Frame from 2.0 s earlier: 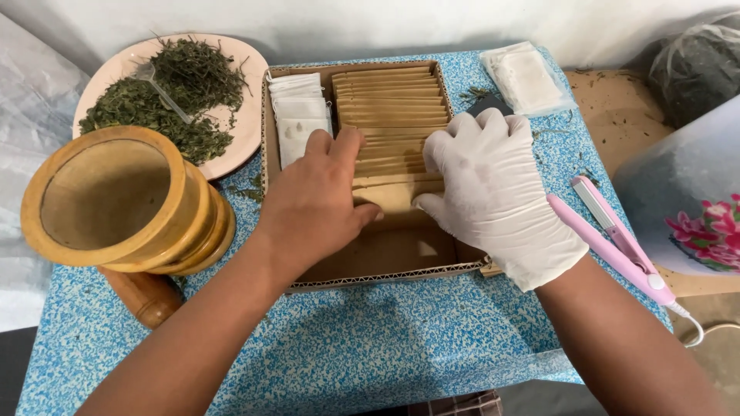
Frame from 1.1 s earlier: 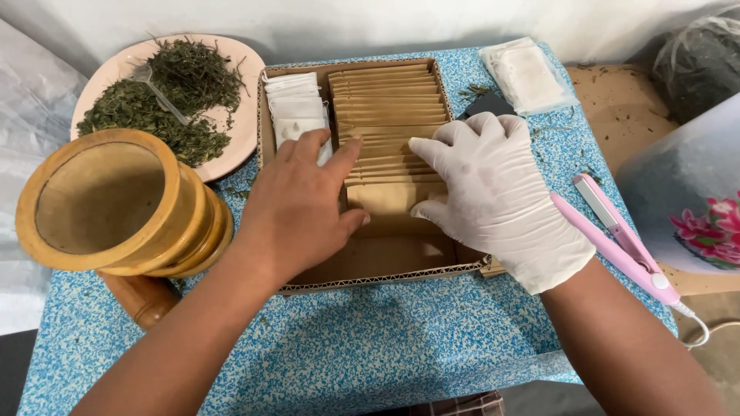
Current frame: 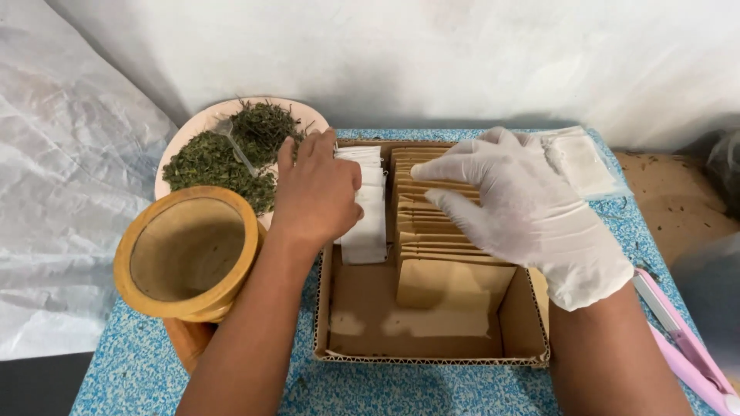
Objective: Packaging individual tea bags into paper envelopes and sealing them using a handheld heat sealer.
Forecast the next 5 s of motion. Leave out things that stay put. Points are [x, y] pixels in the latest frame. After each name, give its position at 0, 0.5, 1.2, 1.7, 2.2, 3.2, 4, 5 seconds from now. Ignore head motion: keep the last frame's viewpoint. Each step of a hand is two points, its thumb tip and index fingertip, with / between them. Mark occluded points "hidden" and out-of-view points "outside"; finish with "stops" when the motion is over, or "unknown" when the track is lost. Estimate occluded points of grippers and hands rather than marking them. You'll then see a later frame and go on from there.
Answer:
white tea bag: [365, 233] [365, 233] [366, 208] [371, 153] [435, 201] [423, 265] [410, 269] [402, 279]
left hand: [352, 207]/[353, 203] [343, 210]/[347, 203] [329, 180]/[340, 186] [353, 141]/[345, 118] [391, 212]/[389, 165] [386, 246]/[398, 200] [374, 217]/[385, 198] [340, 199]/[361, 176]
right hand: [432, 197]/[411, 175] [420, 222]/[382, 203] [412, 210]/[387, 199] [405, 180]/[407, 164] [459, 179]/[465, 109] [437, 246]/[415, 229] [424, 259]/[408, 262] [408, 265]/[401, 277]

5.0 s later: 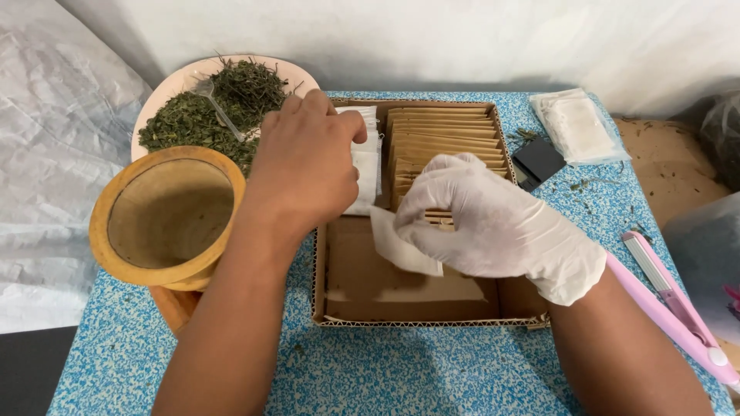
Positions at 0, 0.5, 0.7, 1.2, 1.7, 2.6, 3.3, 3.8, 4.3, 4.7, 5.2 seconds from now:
white tea bag: [402, 245] [399, 241] [398, 228] [403, 218] [420, 210] [382, 206] [383, 226] [386, 207] [424, 213] [431, 207] [484, 171]
white tea bag: [364, 185] [361, 195] [361, 173] [374, 156] [381, 187] [375, 194] [373, 216] [377, 200] [421, 206] [429, 202] [488, 166]
left hand: [335, 163]/[357, 139] [328, 162]/[335, 165] [313, 160]/[320, 156] [350, 145]/[360, 145] [357, 185]/[394, 181] [350, 200]/[369, 170] [336, 206]/[359, 185] [342, 189]/[355, 158] [391, 196]/[393, 161] [420, 199]/[431, 132] [531, 216]/[479, 187]
right hand: [409, 230]/[401, 243] [412, 234]/[397, 238] [402, 219]/[398, 225] [408, 194]/[403, 200] [422, 181]/[426, 165] [401, 202]/[384, 187] [394, 198]/[393, 160] [424, 179]/[444, 157] [454, 232]/[434, 214] [454, 218]/[440, 207] [486, 190]/[471, 180]

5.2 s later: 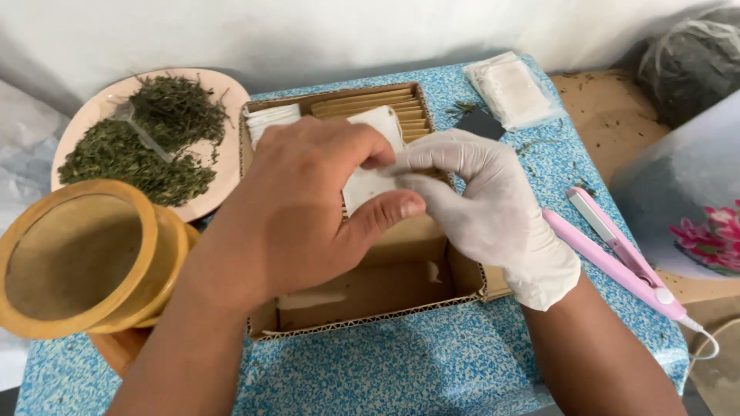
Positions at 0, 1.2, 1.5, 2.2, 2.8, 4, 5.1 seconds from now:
white tea bag: [372, 162] [509, 149] [546, 153] [559, 155] stops
white tea bag: [370, 157] [508, 147] [545, 152] [558, 154] [553, 152] stops
filled white tea bag: hidden [291, 165] [291, 165] [291, 165] [291, 165] [291, 165] [290, 198]
left hand: [417, 202]/[385, 176] [572, 230]/[534, 97] [600, 208]/[566, 100] [601, 212]/[572, 111] [432, 239]/[361, 121] [282, 199]/[268, 155] [247, 172]/[262, 177]
right hand: [400, 177]/[383, 169] [556, 150]/[534, 138] [591, 139]/[561, 129] [595, 137]/[581, 124] [416, 168]/[402, 122] [326, 197]/[296, 166] [338, 187]/[308, 143]

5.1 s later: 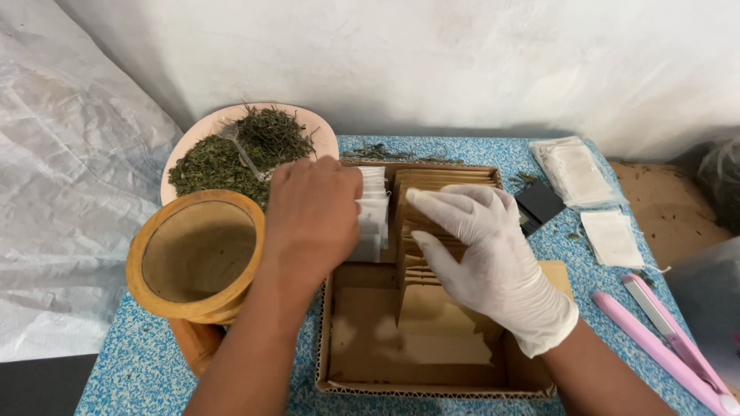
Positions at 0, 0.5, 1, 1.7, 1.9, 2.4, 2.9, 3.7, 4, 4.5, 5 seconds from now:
filled white tea bag: [368, 235] [367, 233] [406, 260] [440, 281] [450, 294] [450, 320] [439, 324] stops
brown paper envelope: [555, 283] [555, 283] [555, 283] [555, 283] [555, 283] [555, 283] [555, 283] [555, 283] [555, 283] [561, 307] [638, 282]
left hand: [336, 205]/[348, 212] [350, 207]/[356, 205] [398, 259]/[391, 236] [429, 284]/[428, 265] [440, 294]/[436, 271] [408, 295]/[425, 303] [442, 310]/[437, 290] [557, 334]/[569, 260] [535, 325]/[542, 249] [535, 253]/[540, 254] [621, 263]/[615, 248]
right hand: [421, 235]/[408, 194] [411, 230]/[403, 171] [427, 245]/[424, 158] [467, 275]/[472, 200] [480, 287]/[479, 212] [483, 306]/[455, 262] [498, 299]/[489, 267] [669, 341]/[655, 306] [636, 337]/[632, 299] [615, 335]/[614, 300] [643, 322]/[678, 266]

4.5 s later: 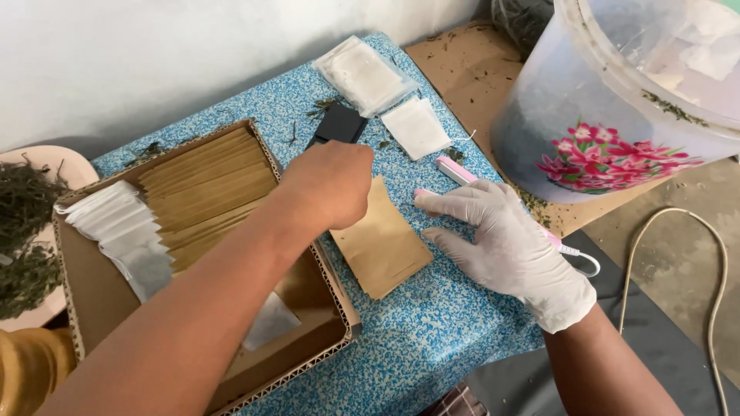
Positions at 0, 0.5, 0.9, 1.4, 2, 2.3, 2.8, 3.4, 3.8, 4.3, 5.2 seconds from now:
brown paper envelope: [376, 233] [385, 190] [266, 196] [11, 278] [74, 278] [58, 274] [44, 272] [29, 276] [13, 268] [48, 303] outside
left hand: [341, 189]/[353, 186] [378, 173]/[373, 158] [229, 188]/[212, 176] [143, 311]/outside [181, 282]/[70, 216] [187, 268]/[26, 215] [175, 264]/[14, 221] [170, 269]/outside [156, 271]/outside [65, 312]/outside [67, 336]/outside
right hand: [428, 234]/[414, 202] [427, 218]/[435, 146] [348, 211]/[334, 159] [139, 227]/[111, 170] [175, 246]/[147, 186] [151, 247]/[112, 172] [153, 232]/[127, 177] [154, 226]/[127, 166] [154, 215]/[126, 153] [151, 200]/[133, 172] [129, 248]/[119, 192]

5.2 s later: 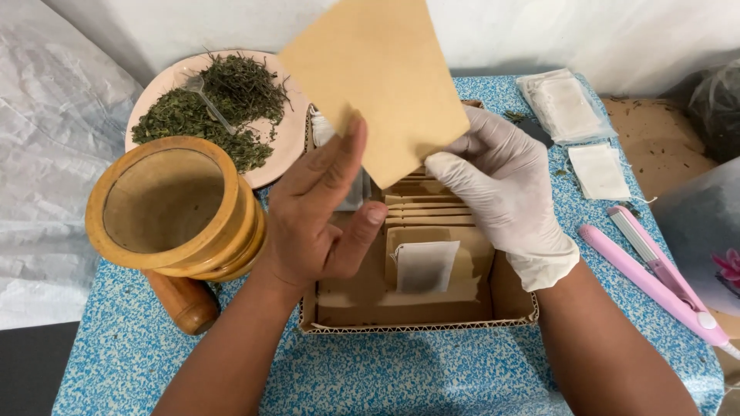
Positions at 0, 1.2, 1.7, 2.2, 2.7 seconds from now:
brown paper envelope: [376, 83] [391, 171] [392, 172] [386, 169] [395, 176]
left hand: [376, 205]/[359, 132] [415, 215]/[379, 125] [399, 200]/[428, 164] [385, 201]/[399, 140] [406, 213]/[388, 122]
right hand: [431, 161]/[435, 117] [421, 172]/[434, 96] [422, 172]/[422, 109] [413, 182]/[444, 90] [415, 180]/[440, 96]

